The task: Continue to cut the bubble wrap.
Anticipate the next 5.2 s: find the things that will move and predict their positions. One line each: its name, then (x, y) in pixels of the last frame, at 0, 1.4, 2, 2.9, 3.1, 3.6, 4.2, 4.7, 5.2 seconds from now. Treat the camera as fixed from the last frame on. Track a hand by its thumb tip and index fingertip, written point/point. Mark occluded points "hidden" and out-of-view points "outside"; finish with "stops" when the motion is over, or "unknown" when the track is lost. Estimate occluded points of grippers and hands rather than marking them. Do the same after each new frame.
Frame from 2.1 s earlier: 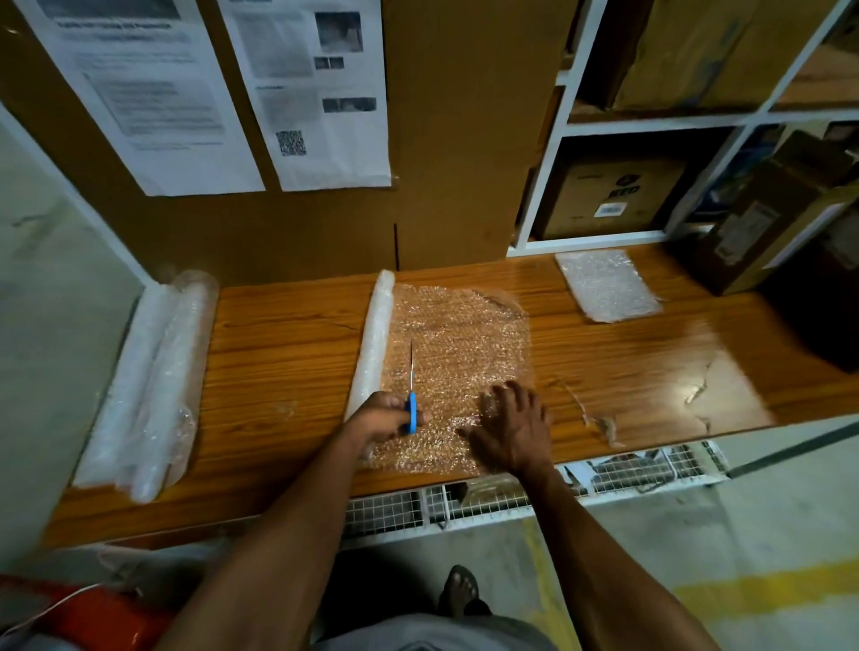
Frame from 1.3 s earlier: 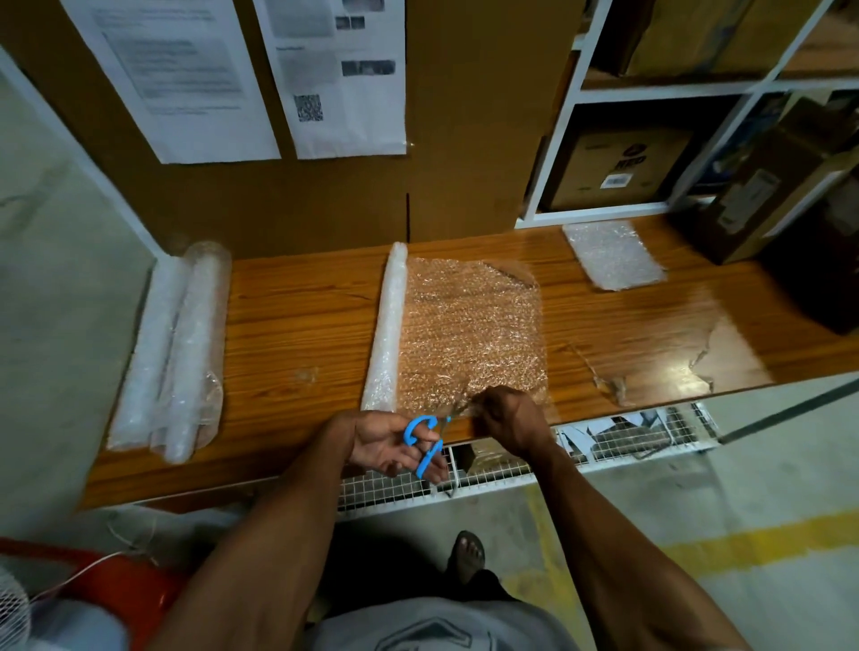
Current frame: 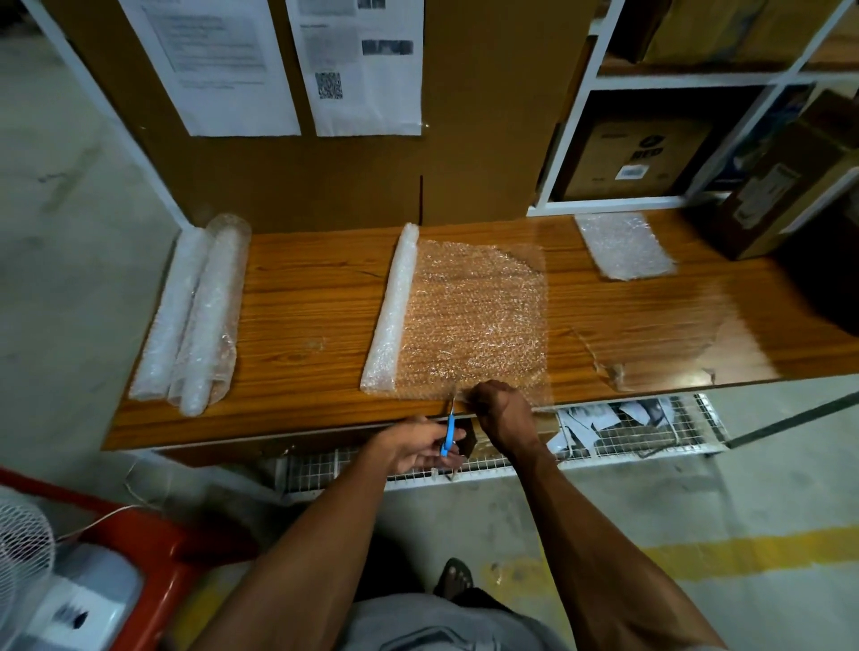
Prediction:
blue-handled scissors: (450, 424) (461, 404) (462, 392) (467, 376) (467, 371) (471, 366) (470, 358) (467, 347) (466, 345)
left hand: (455, 434)/(461, 441) (467, 425)/(469, 429) (473, 405)/(465, 411) (476, 386)/(476, 394) (473, 387)/(475, 390) (484, 373)/(480, 385) (474, 369)/(480, 372) (472, 359)/(478, 361) (470, 358)/(476, 360)
right hand: (474, 409)/(469, 402) (491, 407)/(474, 399) (490, 407)/(479, 405) (475, 387)/(483, 353) (487, 381)/(484, 355) (481, 385)/(488, 353) (477, 389)/(495, 341) stops

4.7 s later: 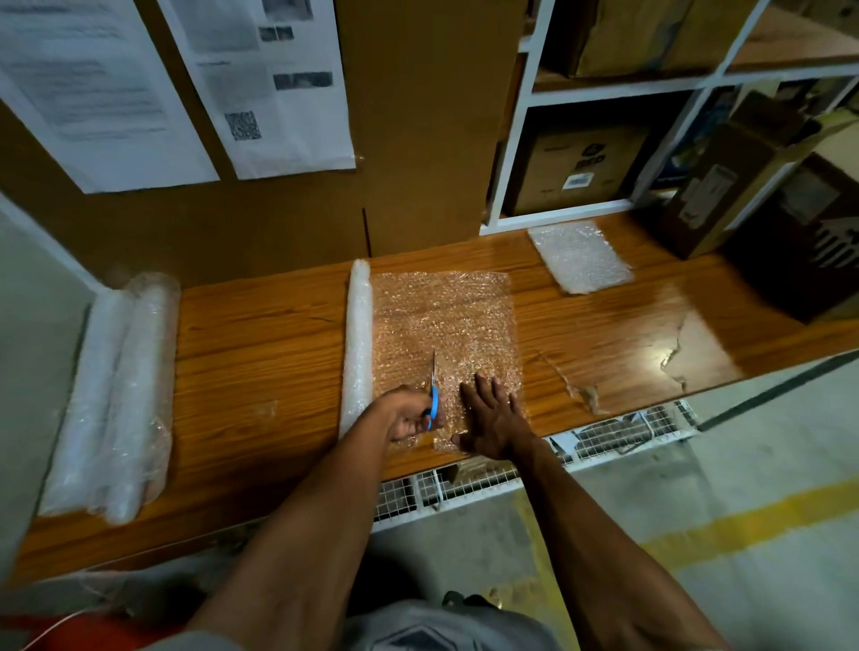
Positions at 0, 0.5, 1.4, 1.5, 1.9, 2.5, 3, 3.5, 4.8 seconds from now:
blue-handled scissors: (434, 393) (432, 393) (445, 361) (444, 362) (448, 352) (447, 343) (447, 328) (444, 330) (445, 305)
left hand: (440, 406)/(447, 407) (438, 407)/(444, 408) (447, 371)/(457, 373) (450, 372)/(457, 374) (460, 353)/(458, 367) (457, 351)/(459, 357) (454, 337)/(458, 345) (449, 337)/(457, 340) (451, 309)/(455, 317)
right hand: (453, 440)/(466, 380) (452, 439)/(464, 377) (461, 364)/(468, 335) (461, 366)/(468, 335) (463, 355)/(470, 326) (463, 351)/(469, 319) (467, 344)/(470, 317) (466, 335)/(471, 315) (465, 320)/(467, 292)

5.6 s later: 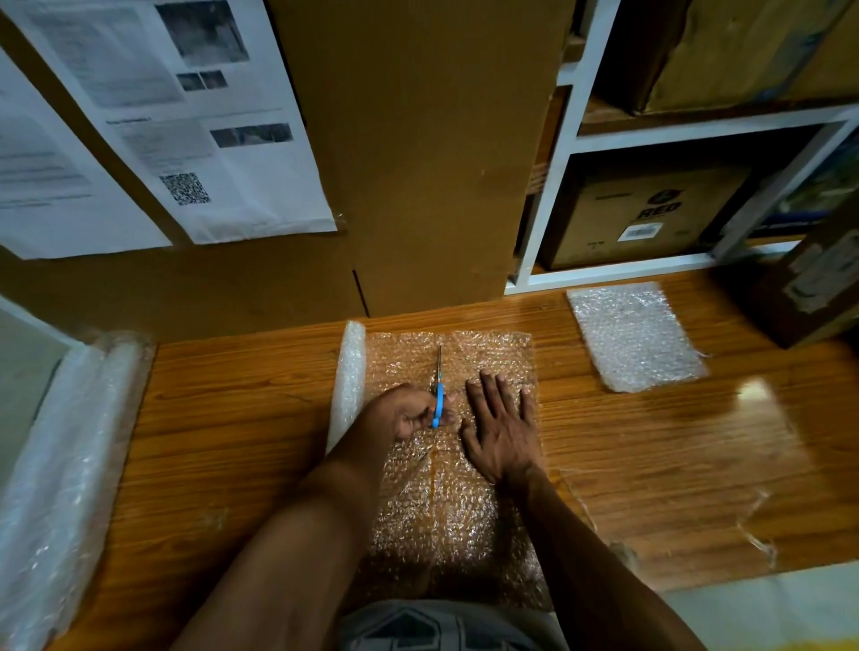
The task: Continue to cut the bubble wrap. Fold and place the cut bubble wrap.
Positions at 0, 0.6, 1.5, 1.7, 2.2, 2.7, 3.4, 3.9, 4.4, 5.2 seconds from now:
blue-handled scissors: (439, 391) (441, 385) (437, 364) (429, 354) (408, 390) (406, 404) (401, 416) stops
left hand: (448, 408)/(453, 410) (458, 376)/(455, 405) (446, 376)/(451, 379) (429, 375)/(436, 376) (391, 393)/(385, 389) (378, 390)/(376, 392) (443, 438)/(438, 436) (449, 444)/(442, 442) (461, 426)/(463, 393) (412, 422)/(430, 410)
right hand: (464, 423)/(475, 383) (461, 406)/(473, 369) (460, 407)/(472, 369) (460, 406)/(473, 368) (469, 419)/(479, 383) (480, 454)/(492, 414) (539, 476)/(560, 433) (542, 448)/(552, 450) (557, 434)/(566, 415) (544, 440)/(554, 416)

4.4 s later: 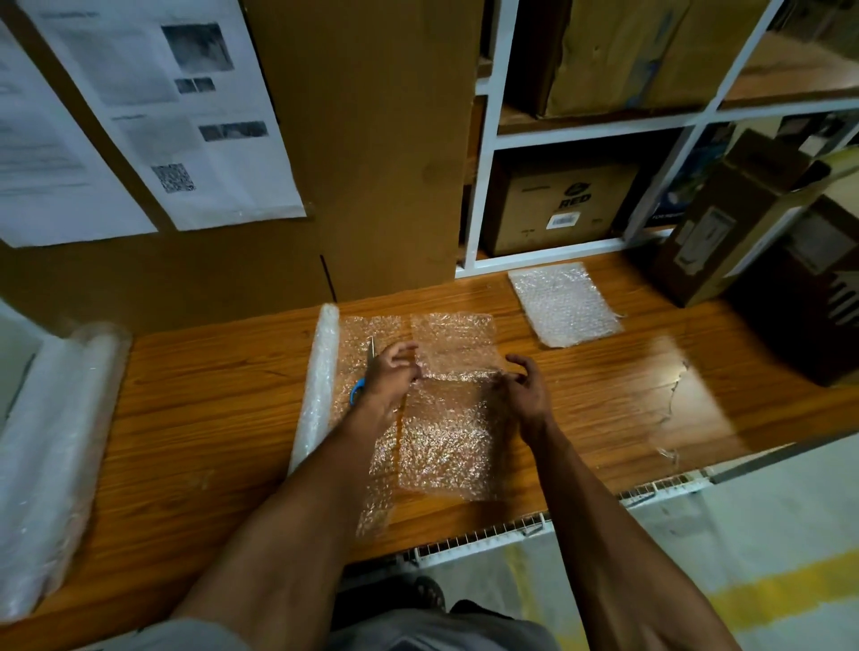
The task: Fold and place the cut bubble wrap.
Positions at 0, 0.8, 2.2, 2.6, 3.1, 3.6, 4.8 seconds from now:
cut bubble wrap sheet: (452, 399) (432, 400) (512, 359) (570, 329) (597, 312) (572, 305) (569, 301)
left hand: (420, 374)/(421, 345) (378, 358)/(391, 344) (473, 295)/(475, 313) (541, 270)/(532, 282) (552, 272)/(548, 271) (530, 266)/(527, 268) (517, 297)/(522, 298)
right hand: (501, 375)/(507, 359) (482, 359)/(491, 344) (582, 300)/(576, 318) (603, 281)/(609, 288) (625, 293)/(619, 294) (596, 276)/(603, 278) (606, 287)/(605, 296)

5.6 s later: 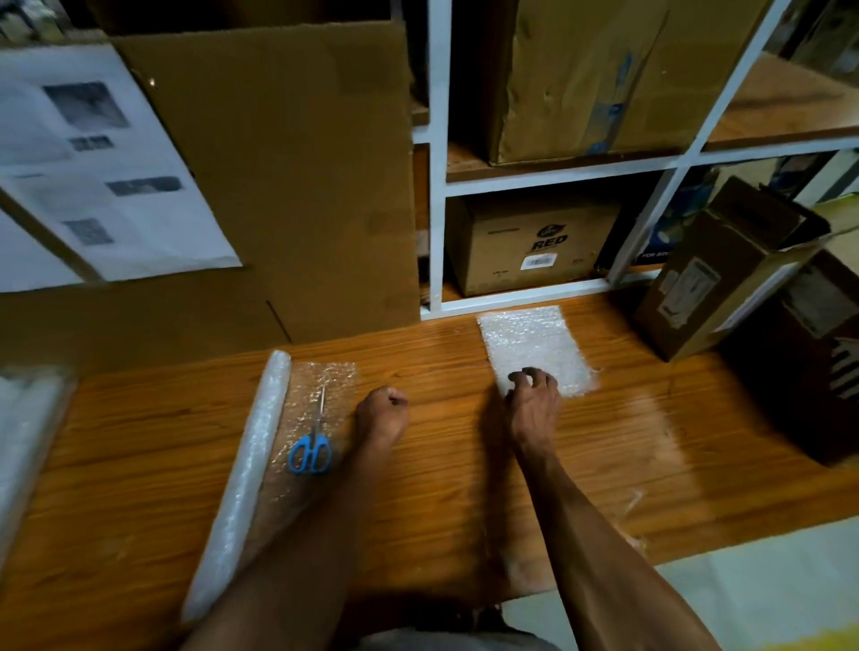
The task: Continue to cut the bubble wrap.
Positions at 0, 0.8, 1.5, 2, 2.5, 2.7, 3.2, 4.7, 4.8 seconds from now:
blue-handled scissors: (314, 436) (310, 444) (308, 454) (274, 448) (265, 436) (271, 428) (249, 453) (301, 590) (287, 612)
bubble wrap roll with unrolled end: (246, 472) (246, 459) (254, 451) (243, 450) (248, 456) (258, 457) (240, 460) (214, 493) (221, 487)
left hand: (400, 403)/(409, 404) (299, 477)/(292, 469) (293, 473)/(294, 484) (259, 482)/(264, 477) (250, 464)/(238, 475) (259, 454)/(249, 471) (236, 477)/(231, 491) outside/(278, 644) outside
right hand: (511, 399)/(515, 381) (307, 505)/(328, 504) (305, 496)/(315, 515) (327, 488)/(340, 498) (395, 484)/(398, 492) (397, 483)/(422, 501) (413, 524)/(431, 514) (326, 604)/(324, 610) (339, 630)/(340, 623)

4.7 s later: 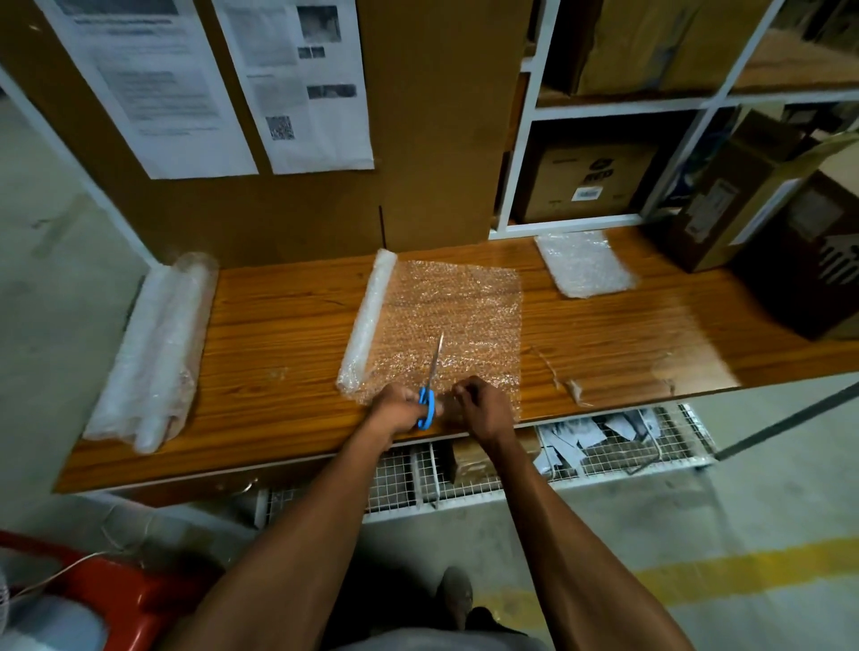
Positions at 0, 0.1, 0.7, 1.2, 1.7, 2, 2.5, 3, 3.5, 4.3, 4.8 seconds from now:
blue-handled scissors: (429, 392) (420, 405) (407, 452) (411, 452) (414, 450) (417, 451) (418, 448) (420, 438) (427, 420) (430, 421) (429, 410)
left hand: (437, 414)/(422, 415) (428, 432)/(417, 430) (411, 462)/(418, 471) (422, 451)/(422, 482) (429, 450)/(424, 474) (430, 454)/(425, 473) (426, 462)/(423, 469) (435, 441)/(429, 456) (435, 438)/(433, 444) (446, 419)/(439, 436) (437, 421)/(437, 428)
right hand: (456, 389)/(453, 396) (460, 415)/(460, 412) (474, 425)/(466, 409) (478, 416)/(478, 404) (461, 432)/(448, 408) (464, 429)/(448, 410) (457, 410)/(452, 422) (457, 412)/(451, 413) (459, 420)/(450, 417) (452, 411)/(469, 368) (446, 410)/(466, 368)

